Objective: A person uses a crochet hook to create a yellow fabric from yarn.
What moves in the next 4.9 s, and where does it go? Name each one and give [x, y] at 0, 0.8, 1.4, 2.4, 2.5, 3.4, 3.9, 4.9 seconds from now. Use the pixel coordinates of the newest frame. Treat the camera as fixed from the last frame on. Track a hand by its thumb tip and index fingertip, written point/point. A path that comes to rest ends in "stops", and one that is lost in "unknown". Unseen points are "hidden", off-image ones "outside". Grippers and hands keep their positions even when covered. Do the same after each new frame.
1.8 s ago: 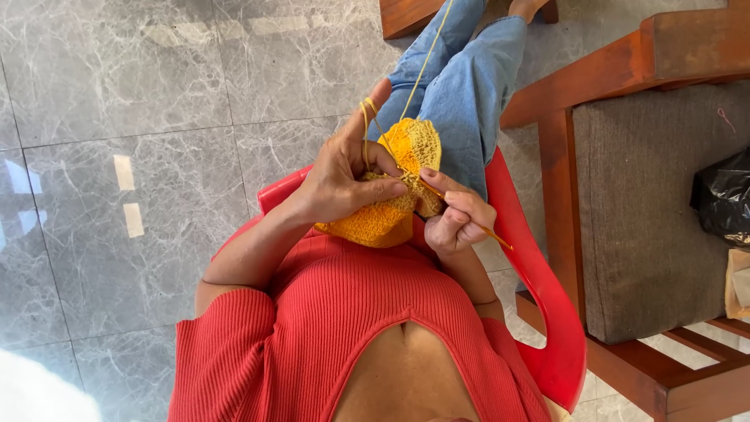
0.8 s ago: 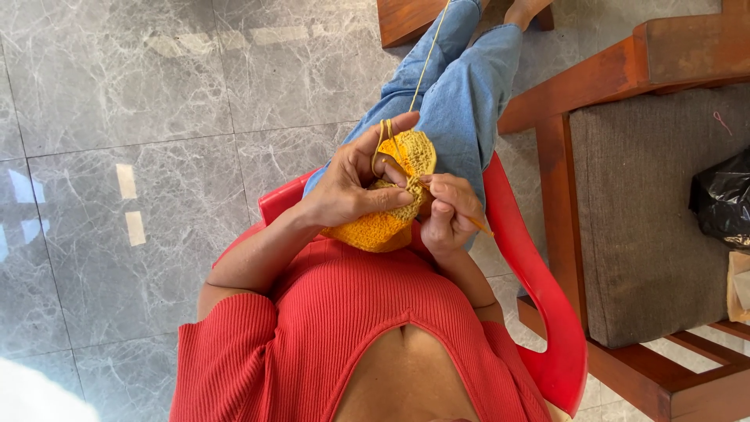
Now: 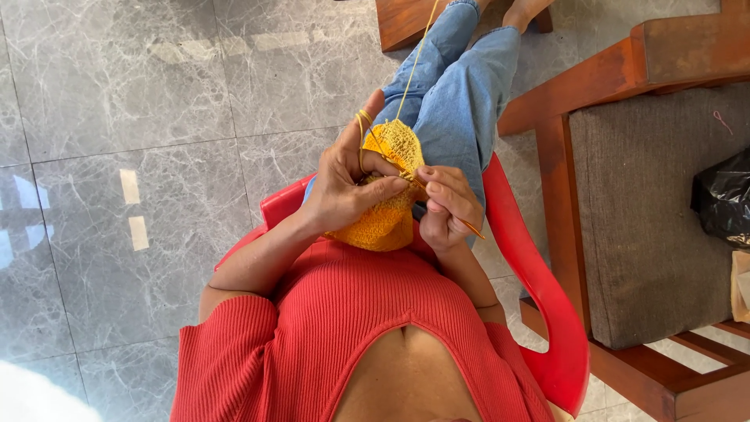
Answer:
orange crochet hook: [434, 197] [449, 223] [443, 219] [443, 231] [444, 233] [458, 202] [459, 195] [455, 208]
yellow yarn strand: [411, 73] [412, 72] [417, 76] [420, 79] [425, 80] [416, 73] [424, 71] [427, 80]
left hand: [410, 187]/[381, 94] [395, 188]/[403, 131] [398, 190]/[406, 127] [386, 209]/[417, 143] [390, 210]/[426, 151] [409, 203]/[416, 142] [412, 193]/[415, 136] [388, 209]/[421, 160]
right hand: [432, 204]/[425, 186] [452, 232]/[450, 215] [444, 236]/[445, 215] [438, 239]/[437, 224] [436, 241]/[436, 225] [465, 209]/[453, 196] [469, 198]/[454, 189] [462, 215]/[448, 207]

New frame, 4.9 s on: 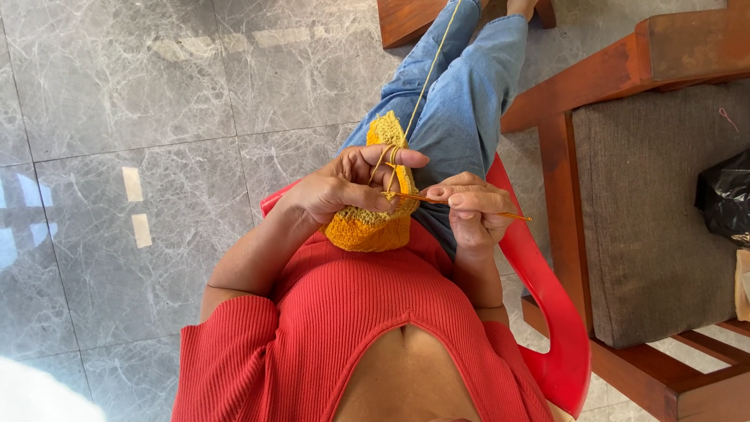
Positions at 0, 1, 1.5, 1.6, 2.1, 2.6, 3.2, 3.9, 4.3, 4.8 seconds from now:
yellow crocheted fabric: [375, 211] [384, 200] [385, 202] [385, 202] [395, 200] [380, 204] [389, 206] [392, 204] [401, 209] [405, 210]
orange crochet hook: [457, 205] [428, 191] [460, 181] [462, 183] [453, 200] [425, 213] [457, 190] [460, 205] [466, 221] [474, 226]
yellow yarn strand: [429, 75] [401, 62] [393, 67] [401, 69] [396, 72] [430, 67] [429, 75] [429, 71] [398, 70] [405, 74]
left hand: [389, 207]/[422, 157] [406, 183]/[394, 104] [398, 192]/[401, 129] [396, 190]/[402, 130] [391, 179]/[404, 134] [405, 194]/[400, 119] [397, 197]/[409, 155] [375, 195]/[378, 207] [356, 179]/[364, 205] [344, 201]/[365, 215]
right hand: [465, 212]/[451, 205] [419, 192]/[414, 191] [483, 179]/[466, 177] [481, 185]/[465, 180] [448, 199]/[439, 191] [411, 207]/[409, 201] [477, 187]/[459, 188] [478, 196]/[464, 197] [479, 214]/[462, 218] [490, 221]/[471, 223]

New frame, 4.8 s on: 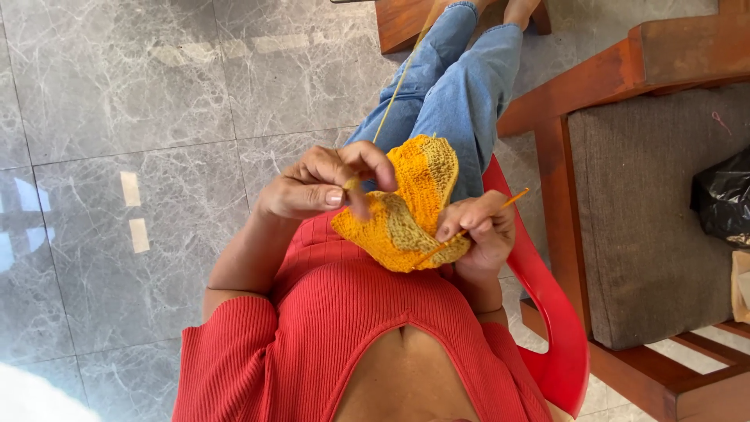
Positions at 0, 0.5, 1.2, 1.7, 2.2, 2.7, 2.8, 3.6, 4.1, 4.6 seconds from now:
yellow crocheted fabric: [403, 211] [399, 205] [394, 202] [393, 206] [394, 204] [399, 204] [399, 204] [389, 203] [384, 210] [397, 199]
orange crochet hook: [471, 227] [433, 203] [458, 220] [472, 197] [474, 193] [474, 210] [474, 212] [464, 180] [472, 188] [466, 213]
yellow yarn strand: [402, 77] [423, 75] [412, 76] [424, 69] [423, 63] [419, 69] [418, 72] [432, 67] [432, 69] [423, 71]
left hand: [342, 201]/[363, 215] [421, 186]/[368, 95] [404, 191]/[388, 98] [406, 203]/[409, 121] [404, 197]/[403, 120] [406, 192]/[406, 135] [408, 190]/[406, 137] [408, 194]/[401, 112] [409, 217]/[395, 106] [409, 209]/[378, 110]
right hand: [486, 222]/[468, 224] [427, 202]/[428, 193] [461, 222]/[457, 211] [495, 198]/[481, 195] [494, 194]/[483, 190] [481, 211]/[473, 202] [476, 211]/[465, 202] [490, 181]/[470, 175] [499, 188]/[477, 183] [462, 217]/[449, 204]

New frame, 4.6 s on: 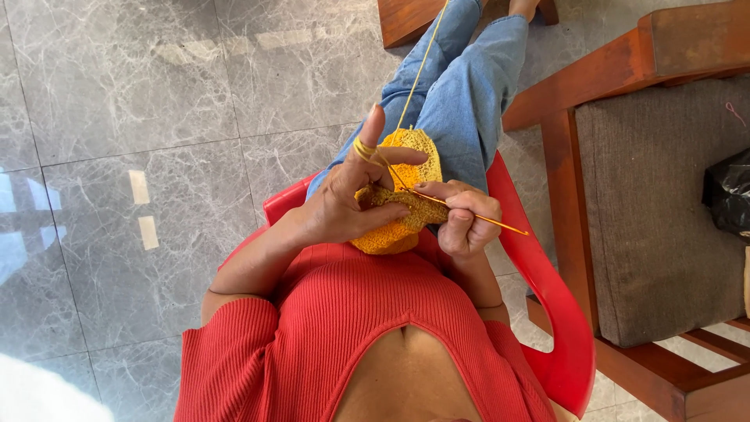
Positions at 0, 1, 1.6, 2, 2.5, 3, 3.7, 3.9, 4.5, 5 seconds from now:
orange crochet hook: [466, 212] [450, 188] [430, 195] [456, 178] [461, 189] [422, 202] [464, 181] [448, 183] [444, 189] [446, 201]
yellow yarn strand: [421, 68] [398, 58] [419, 67] [421, 65] [413, 71] [413, 62] [415, 74] [426, 69] [382, 58] [403, 67]
left hand: [408, 209]/[375, 109] [380, 145]/[333, 72] [411, 179]/[384, 97] [407, 200]/[404, 121] [403, 192]/[409, 133] [398, 177]/[383, 110] [400, 195]/[406, 159] [410, 202]/[415, 170] [388, 151]/[383, 145] [384, 154]/[376, 171]
right hand: [462, 217]/[450, 203] [459, 190]/[449, 184] [423, 191]/[418, 181] [478, 177]/[463, 172] [485, 191]/[469, 185] [407, 199]/[408, 188] [486, 179]/[472, 180] [456, 184]/[439, 182] [458, 179]/[442, 184] [461, 191]/[443, 198]

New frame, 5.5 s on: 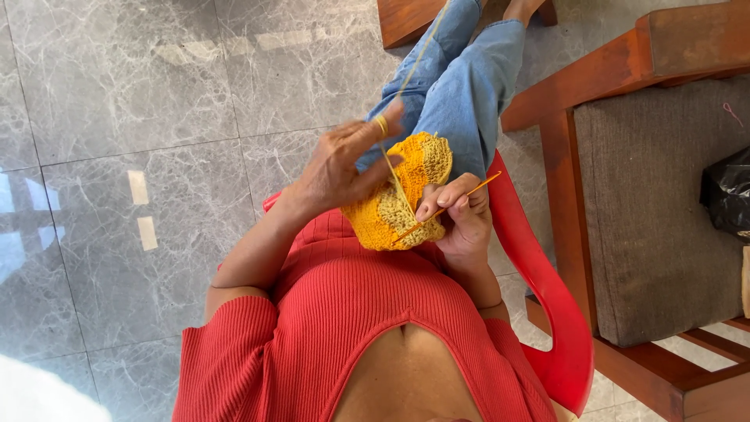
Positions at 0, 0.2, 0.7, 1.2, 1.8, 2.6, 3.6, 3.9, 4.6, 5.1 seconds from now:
orange crochet hook: [448, 206] [451, 204] [428, 198] [455, 211] [449, 221] [450, 202] [438, 202] [444, 217] [461, 204] [457, 218]
yellow yarn strand: [412, 70] [396, 81] [418, 69] [413, 63] [410, 71] [416, 70] [423, 64] [421, 64] [424, 62] [412, 70]
left hand: [406, 161]/[406, 118] [361, 190]/[340, 204] [418, 186]/[394, 111] [409, 186]/[401, 114] [394, 184]/[412, 142] [402, 193]/[407, 128] [413, 184]/[391, 112] [409, 180]/[390, 109] [411, 190]/[399, 114] [392, 181]/[408, 147]
right hand: [462, 198]/[445, 203] [468, 194]/[450, 199] [418, 201]/[417, 192] [458, 216]/[450, 202] [451, 218]/[450, 211] [456, 207]/[447, 199] [440, 220]/[440, 200] [439, 229]/[441, 209] [462, 209]/[449, 192] [458, 223]/[453, 210]

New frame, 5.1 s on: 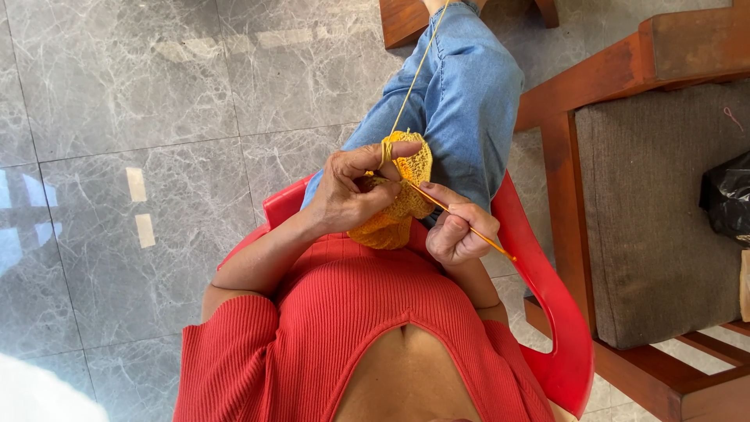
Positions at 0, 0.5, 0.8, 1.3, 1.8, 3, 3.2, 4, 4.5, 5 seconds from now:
orange crochet hook: [459, 220] [457, 194] [459, 193] [440, 212] [456, 215] [460, 220] [457, 219] [439, 186] [459, 181] [460, 190]
yellow yarn strand: [417, 70] [434, 71] [432, 68] [432, 62] [422, 64] [431, 68] [433, 69] [424, 71] [391, 68] [415, 68]
left hand: [395, 183]/[412, 148] [413, 201]/[426, 151] [423, 206]/[427, 138] [421, 190]/[410, 120] [408, 185]/[404, 138] [402, 205]/[389, 177] [391, 210]/[380, 181] [414, 200]/[408, 157] [401, 161]/[400, 145] [397, 166]/[388, 175]
right hand: [461, 225]/[456, 212] [475, 194]/[458, 189] [471, 198]/[456, 190] [426, 209]/[423, 193] [453, 223]/[445, 201] [464, 231]/[456, 214] [466, 233]/[455, 216] [449, 186]/[435, 185] [473, 167]/[462, 175] [476, 177]/[464, 183]

